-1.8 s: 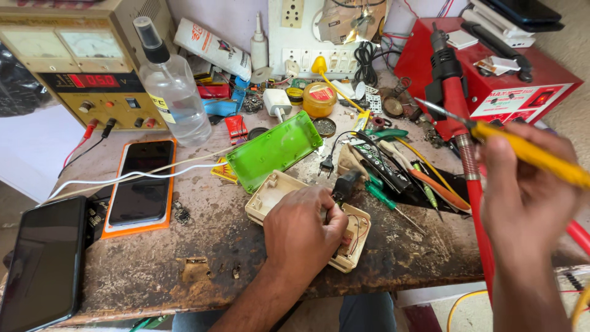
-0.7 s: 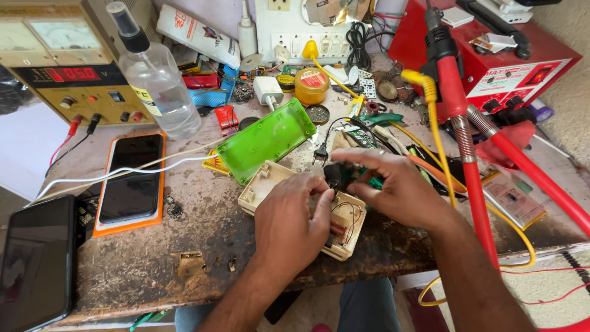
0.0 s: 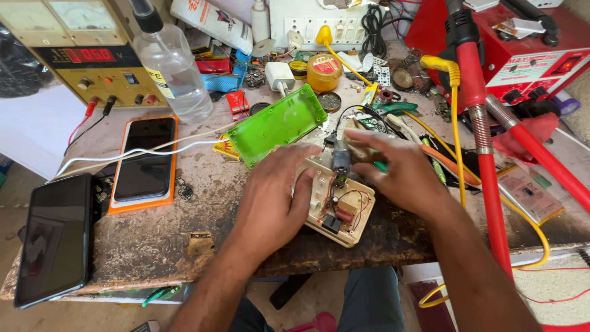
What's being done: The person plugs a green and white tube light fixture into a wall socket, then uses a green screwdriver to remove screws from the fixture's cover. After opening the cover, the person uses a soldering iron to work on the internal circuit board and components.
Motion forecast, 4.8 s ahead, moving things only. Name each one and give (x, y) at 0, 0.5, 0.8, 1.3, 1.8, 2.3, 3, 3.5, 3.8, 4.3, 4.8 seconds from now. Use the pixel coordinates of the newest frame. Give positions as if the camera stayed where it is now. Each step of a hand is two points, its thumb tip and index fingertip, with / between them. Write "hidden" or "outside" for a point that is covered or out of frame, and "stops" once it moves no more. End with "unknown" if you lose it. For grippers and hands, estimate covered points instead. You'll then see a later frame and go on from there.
small circuit board with wires: (339, 216) (339, 216) (339, 216) (339, 216) (339, 216) (339, 216) (341, 215) (344, 212) (368, 195) (365, 164) (362, 162)
left hand: (309, 173)/(314, 149) (310, 184)/(315, 164) (318, 195)/(316, 187) (319, 200)/(319, 188) (335, 243)/(320, 204) (336, 248)/(317, 203) (329, 245)/(316, 205) (328, 238)/(318, 202) (334, 242)/(322, 193) (347, 173)/(374, 131) (342, 166)/(365, 135)
right hand: (356, 170)/(348, 132) (352, 212)/(374, 200) (356, 212)/(369, 211) (379, 209)/(383, 208) (378, 204)/(379, 182) (398, 211)/(394, 199) (341, 243)/(351, 213) (344, 235)/(357, 208) (365, 212)/(375, 187) (385, 150)/(377, 151) (386, 157)/(370, 150)

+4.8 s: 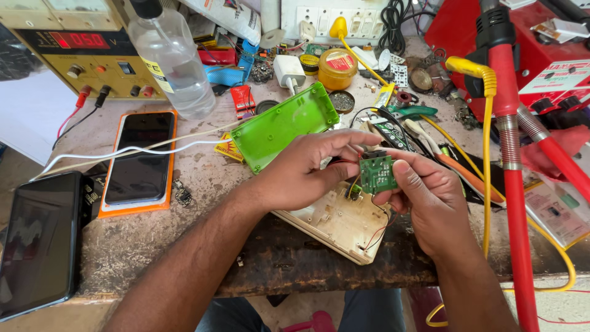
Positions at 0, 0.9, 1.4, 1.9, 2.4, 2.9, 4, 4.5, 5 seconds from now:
small circuit board with wires: (377, 173) (379, 200) (379, 193) (384, 197) (372, 185) (367, 160) (372, 188) (367, 190) (370, 180)
left hand: (352, 172)/(379, 141) (348, 198)/(381, 150) (354, 188)/(376, 141) (371, 234)/(385, 143) (365, 225)/(394, 146) (367, 183)/(369, 152) (368, 174)/(376, 160) (346, 181)/(377, 162) (334, 176)/(376, 137)
right hand: (399, 165)/(381, 155) (396, 198)/(406, 207) (389, 202)/(399, 190) (392, 199)/(412, 205) (380, 227)/(412, 183) (391, 217)/(398, 189) (377, 202)/(388, 198) (392, 205)/(400, 202) (405, 209)/(411, 203)

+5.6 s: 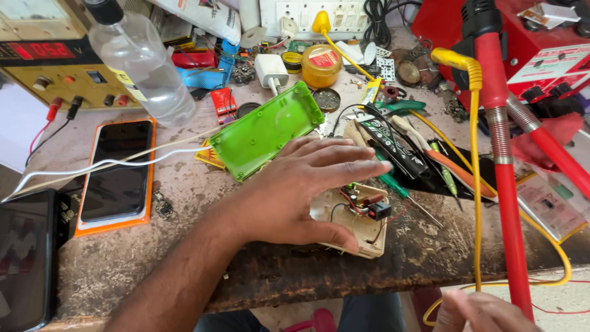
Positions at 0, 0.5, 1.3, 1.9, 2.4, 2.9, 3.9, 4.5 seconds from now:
yellow soldering iron: (447, 57) (447, 57) (447, 57) (447, 57) (462, 42) (488, 54) (517, 203) (512, 201)
small circuit board with wires: (373, 207) (368, 205) (362, 182) (375, 206) (375, 206) (387, 204) stops
black power socket connector: hidden (337, 169) (336, 168) (335, 167) (337, 168) (345, 158) stops
left hand: (352, 247)/(379, 162) (344, 210)/(346, 197) (348, 182)/(345, 171) (322, 180)/(349, 152) (332, 179)/(348, 151) (341, 172)/(342, 142) (329, 159)/(322, 146) (332, 163)/(323, 149)
right hand: (441, 288)/(448, 285) (421, 266)/(429, 253) (359, 225)/(406, 168) (413, 224)/(423, 166) (438, 62)/(460, 64) (480, 57)/(492, 49) (588, 232)/(544, 222) (585, 225)/(552, 221)

